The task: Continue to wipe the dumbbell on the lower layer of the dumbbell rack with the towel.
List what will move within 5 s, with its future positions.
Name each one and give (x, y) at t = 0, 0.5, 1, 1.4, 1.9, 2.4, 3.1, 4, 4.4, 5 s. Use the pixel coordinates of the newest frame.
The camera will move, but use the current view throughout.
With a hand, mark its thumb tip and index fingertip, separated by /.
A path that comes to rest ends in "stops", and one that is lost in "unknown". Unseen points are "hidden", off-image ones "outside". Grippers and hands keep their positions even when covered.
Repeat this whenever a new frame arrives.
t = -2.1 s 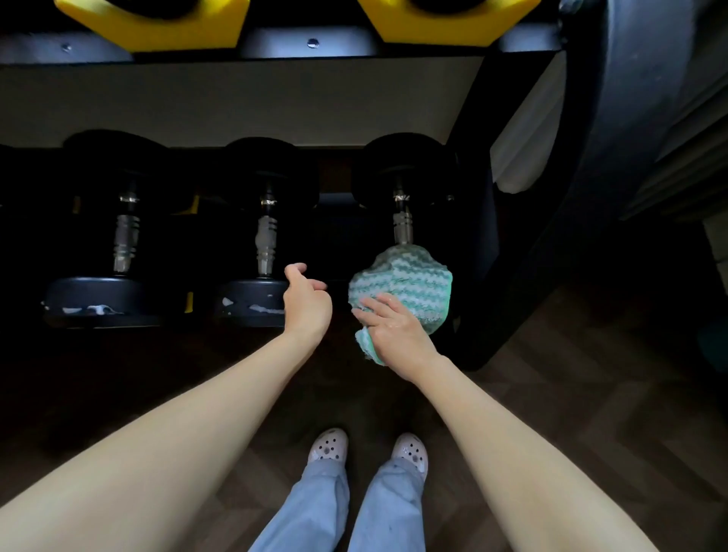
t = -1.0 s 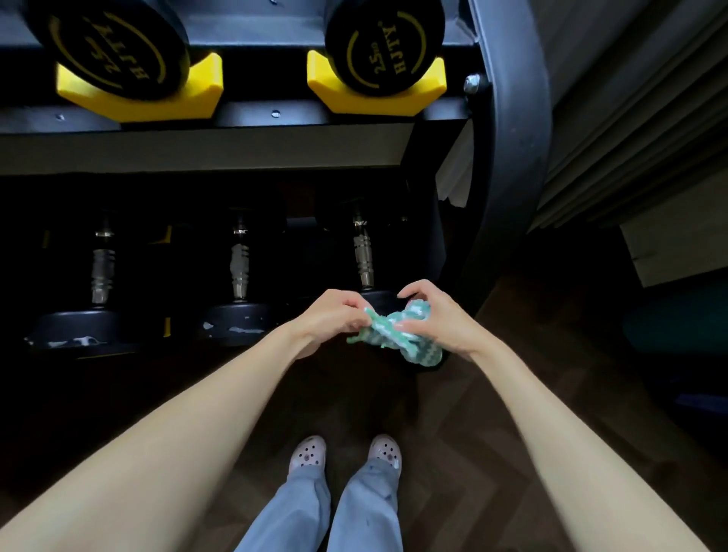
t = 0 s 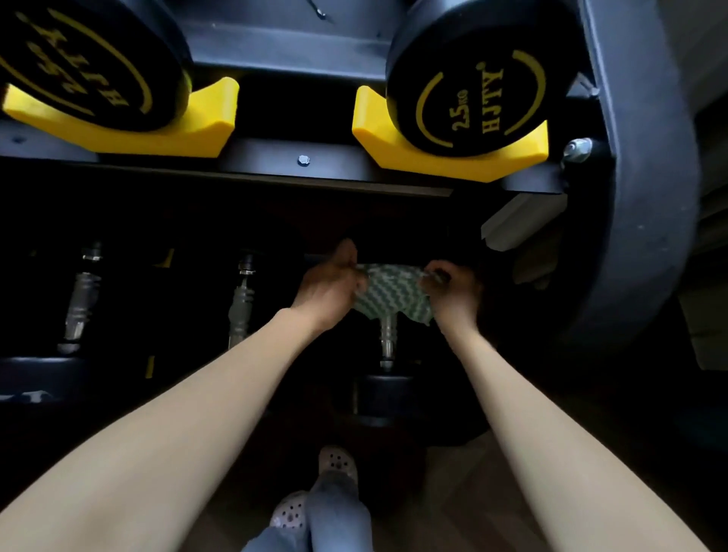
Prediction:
green and white zigzag towel: (394, 291) (390, 292) (387, 333) (387, 357) (377, 385) (316, 350) (285, 394) (202, 394) (213, 440) (166, 374)
left hand: (358, 278)/(364, 276) (383, 274)/(386, 276) (381, 330)/(375, 345) (374, 361)/(365, 372) (366, 396)/(358, 408) (289, 329)/(297, 337) (278, 358)/(270, 365) (135, 401)/(171, 404) (160, 456)/(180, 471) (134, 348)/(130, 344)
right hand: (425, 278)/(420, 271) (398, 276)/(395, 278) (393, 321)/(401, 334) (407, 351)/(406, 359) (402, 384)/(418, 398) (329, 354)/(349, 353) (290, 415)/(296, 375) (195, 437)/(204, 380) (211, 492)/(208, 464) (192, 351)/(227, 339)

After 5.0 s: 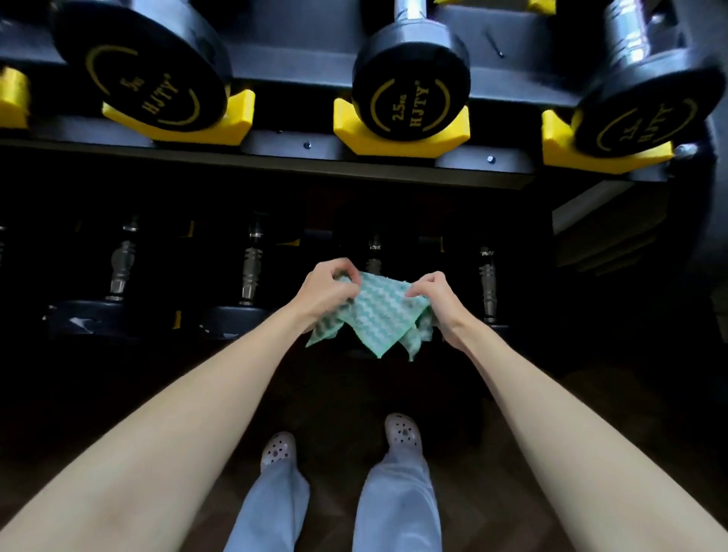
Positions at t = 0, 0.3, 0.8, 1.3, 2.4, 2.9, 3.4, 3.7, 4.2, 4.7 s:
green and white zigzag towel: (379, 311) (382, 266) (377, 261) (373, 286) (373, 331) (293, 288) (247, 286) (278, 294) (322, 312) (271, 340)
left hand: (352, 294)/(358, 289) (347, 246)/(355, 249) (362, 244)/(361, 255) (369, 261)/(363, 273) (363, 317)/(351, 321) (261, 272)/(263, 266) (235, 306)/(244, 243) (229, 287)/(232, 262) (226, 279)/(234, 265) (169, 310)/(170, 283)
right hand: (401, 294)/(415, 288) (404, 258)/(415, 249) (399, 247)/(399, 249) (379, 266)/(381, 277) (380, 313)/(375, 323) (329, 289)/(317, 298) (274, 270)/(263, 272) (306, 297)/(318, 287) (323, 318)/(328, 311) (261, 353)/(279, 327)

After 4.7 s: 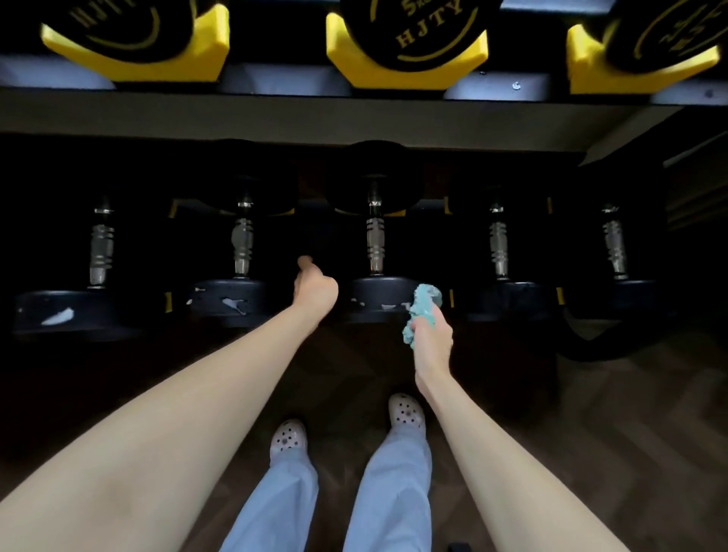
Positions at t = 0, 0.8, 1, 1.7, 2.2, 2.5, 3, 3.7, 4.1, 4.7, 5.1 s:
green and white zigzag towel: (422, 310) (325, 324) (332, 361) (391, 217) (376, 214) (383, 229) (379, 266) (379, 263) (381, 320) (507, 345) (428, 285)
left hand: (320, 285)/(308, 258) (280, 291)/(283, 267) (292, 283)/(305, 279) (331, 215)/(352, 216) (353, 199)/(355, 206) (367, 211)/(361, 215) (369, 263)/(359, 269) (365, 266)/(362, 264) (366, 296)/(366, 306) (462, 304)/(491, 293) (404, 265)/(389, 271)
right hand: (417, 323)/(425, 297) (331, 333)/(326, 339) (352, 340)/(342, 334) (418, 215)/(420, 197) (393, 208)/(395, 212) (389, 219)/(387, 225) (390, 268)/(390, 272) (390, 264)/(387, 271) (388, 311)/(392, 319) (538, 363)/(521, 352) (428, 297)/(430, 293)

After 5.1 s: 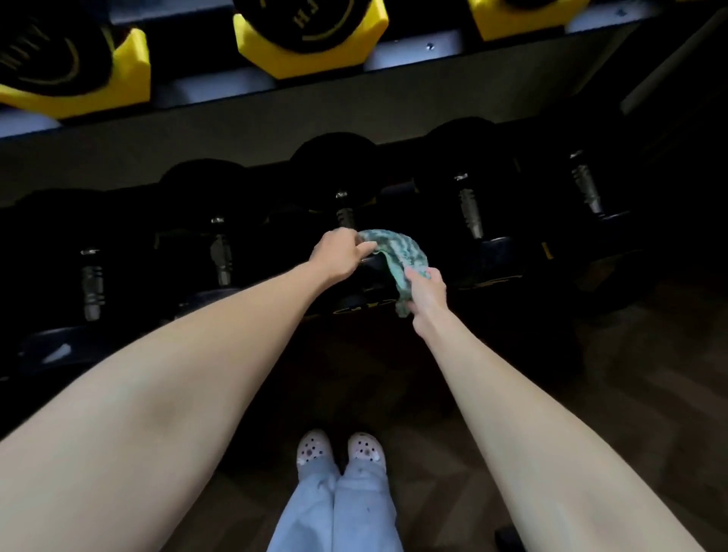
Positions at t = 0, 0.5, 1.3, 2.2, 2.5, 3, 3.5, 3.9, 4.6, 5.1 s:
green and white zigzag towel: (402, 257) (334, 285) (357, 321) (247, 286) (216, 299) (183, 311) (269, 384) (264, 329) (178, 299) (256, 325)
left hand: (372, 241)/(361, 251) (319, 273)/(322, 277) (320, 264)/(328, 248) (190, 269)/(216, 273) (167, 276)/(182, 282) (168, 347)/(168, 353) (232, 357)/(245, 360) (227, 328)/(239, 332) (129, 305)/(145, 305) (136, 311)/(151, 312)
right hand: (405, 269)/(407, 266) (317, 316)/(319, 305) (364, 311)/(354, 313) (266, 294)/(280, 289) (225, 303)/(237, 295) (180, 326)/(182, 327) (290, 362)/(283, 365) (268, 322)/(284, 308) (174, 326)/(166, 310) (253, 350)/(261, 335)

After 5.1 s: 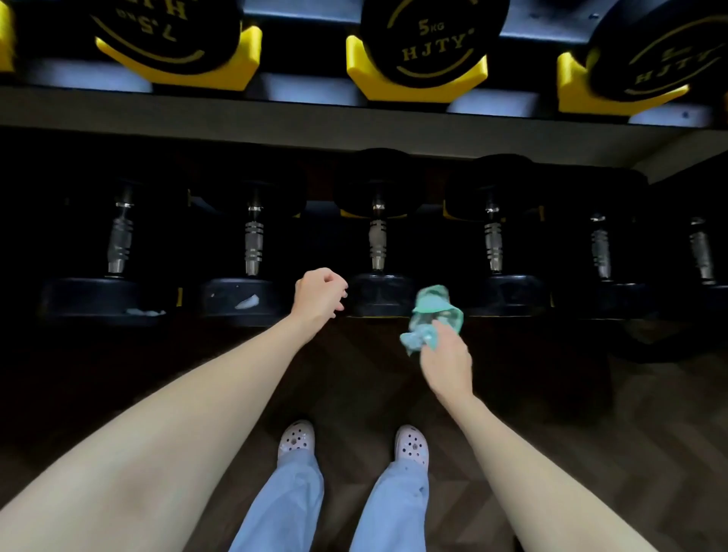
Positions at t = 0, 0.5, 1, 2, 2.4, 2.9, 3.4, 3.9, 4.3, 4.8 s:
green and white zigzag towel: (432, 316) (416, 262) (414, 208) (382, 247) (390, 264) (413, 223) (403, 219) (411, 213) (404, 198) (378, 251)
left hand: (335, 282)/(346, 285) (382, 267)/(392, 262) (366, 203)/(366, 204) (354, 244)/(357, 247) (342, 265)/(343, 266) (353, 210)/(353, 212) (379, 200)/(386, 190) (377, 231)/(385, 232) (337, 255)/(340, 264) (339, 263)/(343, 266)
right hand: (432, 339)/(431, 326) (439, 254)/(422, 242) (424, 205)/(430, 192) (400, 250)/(395, 251) (419, 260)/(413, 264) (431, 243)/(425, 230) (407, 237)/(399, 222) (414, 215)/(407, 214) (396, 205)/(416, 190) (379, 262)/(375, 255)

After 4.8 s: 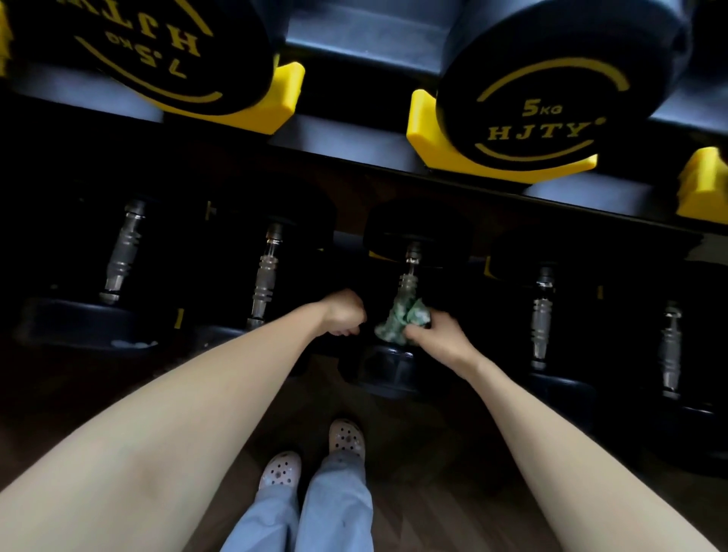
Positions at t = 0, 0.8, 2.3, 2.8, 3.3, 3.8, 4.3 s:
green and white zigzag towel: (404, 316) (371, 311) (330, 366) (302, 359) (223, 344) (155, 361) (187, 343)
left hand: (356, 323)/(360, 324) (330, 311)/(341, 317) (189, 306)/(222, 304) (150, 330)/(191, 315) (153, 330)/(178, 311) (132, 307)/(158, 288) (147, 277)/(171, 305)
right hand: (403, 331)/(400, 318) (375, 322)/(375, 308) (328, 375)/(338, 356) (280, 370)/(307, 364) (201, 366)/(241, 331) (146, 378)/(160, 361) (203, 343)/(195, 317)

